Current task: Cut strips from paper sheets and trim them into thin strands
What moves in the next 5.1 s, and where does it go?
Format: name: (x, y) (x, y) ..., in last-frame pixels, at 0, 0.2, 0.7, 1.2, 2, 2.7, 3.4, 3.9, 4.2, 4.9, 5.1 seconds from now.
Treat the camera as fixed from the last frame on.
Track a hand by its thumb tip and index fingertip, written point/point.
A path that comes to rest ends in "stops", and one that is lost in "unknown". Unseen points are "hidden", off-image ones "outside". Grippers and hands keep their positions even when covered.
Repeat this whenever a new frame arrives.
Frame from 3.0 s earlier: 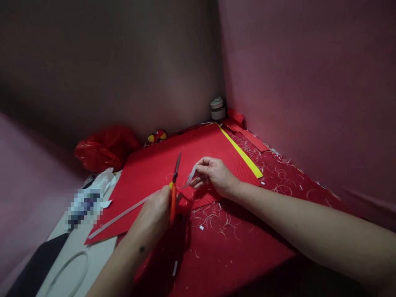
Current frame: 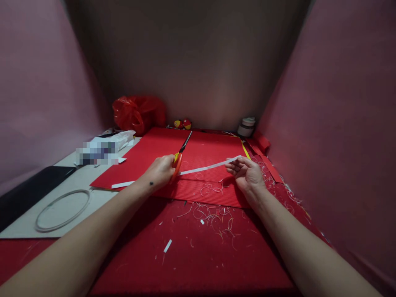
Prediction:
orange and yellow scissors: (179, 155) (177, 152) (176, 146) (189, 154) (181, 161) (183, 166) (180, 162) (178, 161) (177, 162) (172, 160) (173, 161)
long white paper strip: (185, 172) (187, 171) (189, 167) (201, 176) (200, 175) (210, 169) (210, 167) (209, 167) (210, 167) (216, 168) (217, 167)
left hand: (180, 171)/(177, 170) (181, 171)/(179, 167) (185, 167)/(182, 163) (196, 175)/(193, 171) (187, 181)/(182, 179) (184, 188)/(180, 186) (182, 182)/(178, 179) (179, 180)/(173, 180) (178, 181)/(172, 179) (178, 177)/(173, 184) (178, 178)/(173, 184)
right hand: (238, 159)/(239, 160) (239, 160)/(240, 161) (231, 164)/(228, 161) (218, 167)/(216, 167) (234, 155)/(231, 153) (242, 153)/(240, 149) (248, 151)/(240, 147) (246, 153)/(241, 146) stops

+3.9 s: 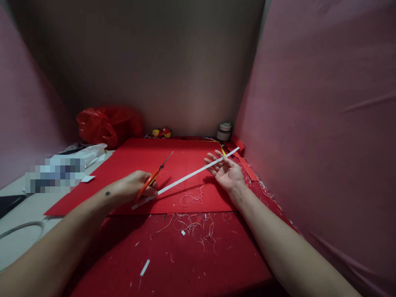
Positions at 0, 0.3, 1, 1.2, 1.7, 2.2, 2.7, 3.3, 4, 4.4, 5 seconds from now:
orange and yellow scissors: (155, 173) (155, 175) (149, 173) (150, 174) (159, 181) (155, 178) (150, 175) (149, 175) (152, 175) (158, 179) (160, 189)
long white paper strip: (189, 176) (189, 176) (196, 175) (198, 175) (196, 175) (193, 175) (190, 175) (178, 179) (179, 180) (184, 186) (191, 177)
left hand: (158, 194)/(151, 194) (156, 194)/(150, 194) (155, 190)/(151, 198) (156, 191)/(150, 199) (154, 203)/(155, 199) (152, 203)/(153, 197) (146, 201)/(148, 194) (146, 201)/(146, 194) (150, 201)/(149, 196) (153, 206)/(155, 199) (155, 201)/(147, 207)
right hand: (223, 158)/(218, 152) (223, 158)/(218, 152) (225, 157)/(219, 151) (225, 158)/(220, 150) (225, 158)/(220, 151) (225, 158)/(220, 152) (223, 160)/(217, 154) (205, 174)/(203, 173) (185, 191)/(182, 191) (186, 186)/(188, 185) (191, 179)/(192, 179)

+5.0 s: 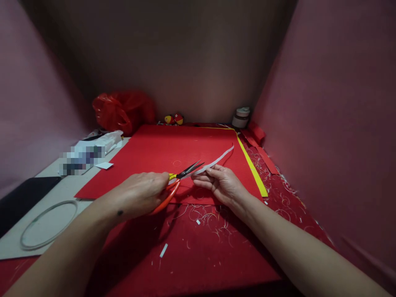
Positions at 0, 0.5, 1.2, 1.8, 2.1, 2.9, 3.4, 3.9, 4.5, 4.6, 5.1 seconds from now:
orange and yellow scissors: (174, 178) (179, 179) (179, 183) (180, 184) (180, 185) (182, 186) stops
left hand: (170, 190)/(163, 194) (175, 190)/(168, 192) (174, 190)/(169, 195) (175, 196)/(175, 191) (172, 196)/(175, 190) (172, 195)/(171, 198) (180, 199)/(176, 199) (178, 200)/(172, 203) (178, 199)/(174, 200) (177, 198)/(174, 201) (173, 196)/(175, 198)
right hand: (205, 169)/(206, 170) (207, 168)/(208, 169) (207, 167)/(208, 169) (204, 171)/(206, 171) (204, 170)/(206, 171) (202, 173)/(201, 174) (200, 177)/(199, 176) stops

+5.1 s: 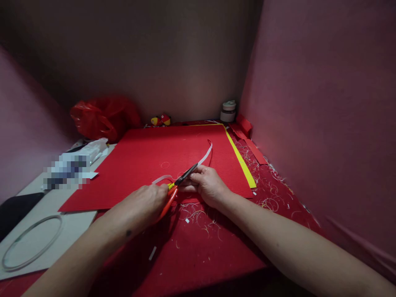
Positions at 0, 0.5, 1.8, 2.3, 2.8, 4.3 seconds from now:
orange and yellow scissors: (173, 186) (174, 186) (176, 182) (164, 163) (166, 162) (161, 173)
long white paper strip: (194, 168) (194, 167) (198, 165) (196, 165) (195, 166) (191, 178)
left hand: (161, 199)/(165, 200) (169, 200)/(166, 201) (165, 193)/(166, 195) (163, 178)/(159, 181) (174, 178)/(169, 173) (171, 198)/(169, 189)
right hand: (186, 178)/(185, 176) (186, 179)/(186, 174) (188, 177)/(188, 172) (188, 173)/(191, 172) (191, 171)/(194, 168) (174, 195)/(172, 196)

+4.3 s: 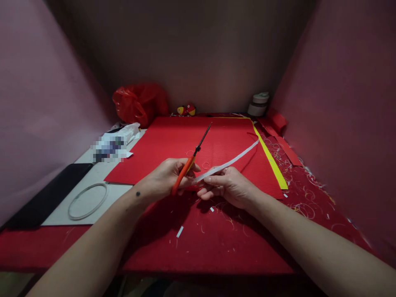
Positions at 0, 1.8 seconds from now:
long white paper strip: (221, 167) (234, 159)
right hand: (204, 181)/(200, 182) (209, 168)/(212, 171)

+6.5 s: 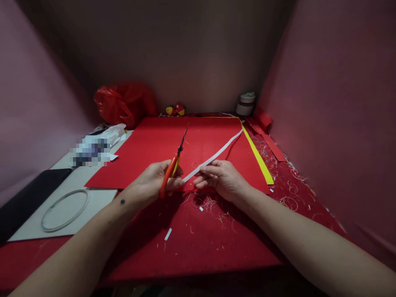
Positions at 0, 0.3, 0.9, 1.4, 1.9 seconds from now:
orange and yellow scissors: (176, 158) (175, 159) (170, 160) (167, 162) (162, 159)
long white paper strip: (213, 158) (212, 158) (209, 160) (206, 160) (202, 161)
left hand: (190, 181)/(180, 177) (188, 181)/(179, 178) (179, 182)/(174, 179) (174, 184)/(169, 182) (163, 174)/(157, 175)
right hand: (200, 169)/(200, 170) (201, 167)/(204, 167) (203, 166)/(206, 165) (209, 158)/(213, 159) (208, 158)/(213, 159)

